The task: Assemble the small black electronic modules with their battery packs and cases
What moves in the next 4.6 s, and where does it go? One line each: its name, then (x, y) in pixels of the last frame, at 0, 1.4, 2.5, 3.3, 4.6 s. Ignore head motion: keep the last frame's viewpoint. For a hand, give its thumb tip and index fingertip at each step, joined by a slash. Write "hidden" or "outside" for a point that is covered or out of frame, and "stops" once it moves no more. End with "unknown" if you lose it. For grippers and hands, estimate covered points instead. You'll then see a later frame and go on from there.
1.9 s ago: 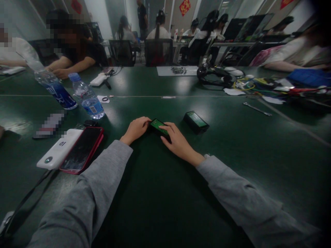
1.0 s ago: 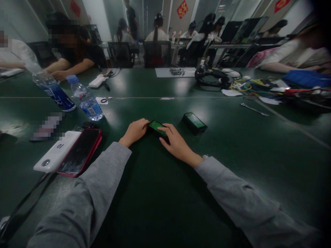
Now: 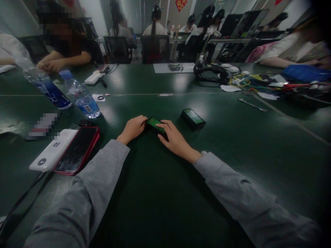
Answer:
green circuit board with small screen: (156, 125) (156, 124) (162, 121) (161, 124) (161, 124)
black plastic module case: (156, 128) (156, 128) (161, 124) (160, 128) (160, 128)
right hand: (160, 136)/(156, 125) (160, 136)/(156, 125) (164, 130)/(163, 122) (177, 124)/(177, 117) (180, 124)/(177, 119)

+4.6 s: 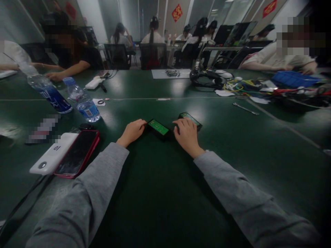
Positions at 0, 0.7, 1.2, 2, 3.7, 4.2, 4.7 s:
green circuit board with small screen: (190, 119) (177, 121) (181, 123) (179, 123) hidden hidden (283, 146)
black plastic module case: (192, 122) (177, 126) (181, 126) (178, 126) hidden hidden (279, 150)
right hand: (178, 127)/(174, 122) (179, 128)/(174, 121) (161, 138)/(161, 127) (178, 129)/(182, 119) unknown

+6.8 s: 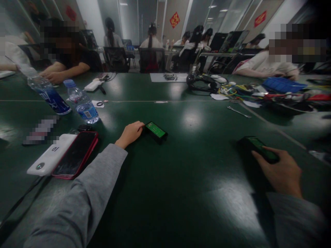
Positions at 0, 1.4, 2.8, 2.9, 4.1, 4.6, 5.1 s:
green circuit board with small screen: (155, 130) (155, 130) (155, 130) (155, 130) (156, 127) (163, 125) (163, 127)
black plastic module case: (155, 133) (155, 133) (155, 133) (155, 133) (156, 130) (164, 124) (167, 125)
green circuit board with small screen: (261, 147) (262, 148) (232, 139) (191, 142) (143, 133) stops
black plastic module case: (258, 151) (259, 151) (229, 142) (190, 145) (142, 137) stops
left hand: (141, 127)/(144, 128) (141, 127)/(144, 128) (141, 127)/(145, 127) (141, 126)/(145, 126) (136, 120)/(139, 118) stops
right hand: (254, 153)/(264, 148) (254, 153)/(265, 147) (228, 146)/(232, 137) (193, 152)/(193, 142) (164, 133)/(165, 124) (168, 135)/(167, 123) (169, 132)/(171, 122)

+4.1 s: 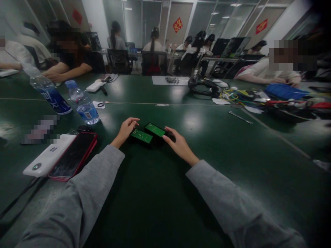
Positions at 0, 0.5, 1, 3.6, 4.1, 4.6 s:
green circuit board with small screen: (156, 130) (163, 128) (163, 130) (167, 128) stops
black plastic module case: (156, 133) (164, 127) (167, 128) hidden hidden hidden

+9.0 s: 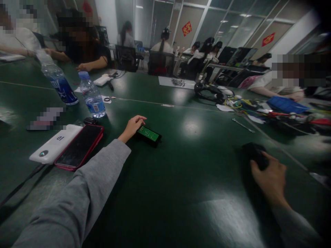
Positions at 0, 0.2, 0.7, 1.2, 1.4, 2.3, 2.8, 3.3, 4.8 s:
black plastic module case: (257, 155) (204, 135) (166, 121) (166, 121) (166, 121) (166, 121) (166, 121) (166, 121) (198, 105)
black plastic module case: (148, 137) (148, 137) (148, 137) (155, 132) (155, 132) (154, 135) (193, 116) (185, 126) (191, 125)
right hand: (243, 155)/(256, 148) (206, 145)/(212, 133) (158, 147)/(164, 131) (158, 143)/(158, 129) (157, 141)/(159, 129) (154, 144)/(155, 130) (190, 127)/(198, 116) (179, 131)/(182, 120) (194, 117)/(205, 102)

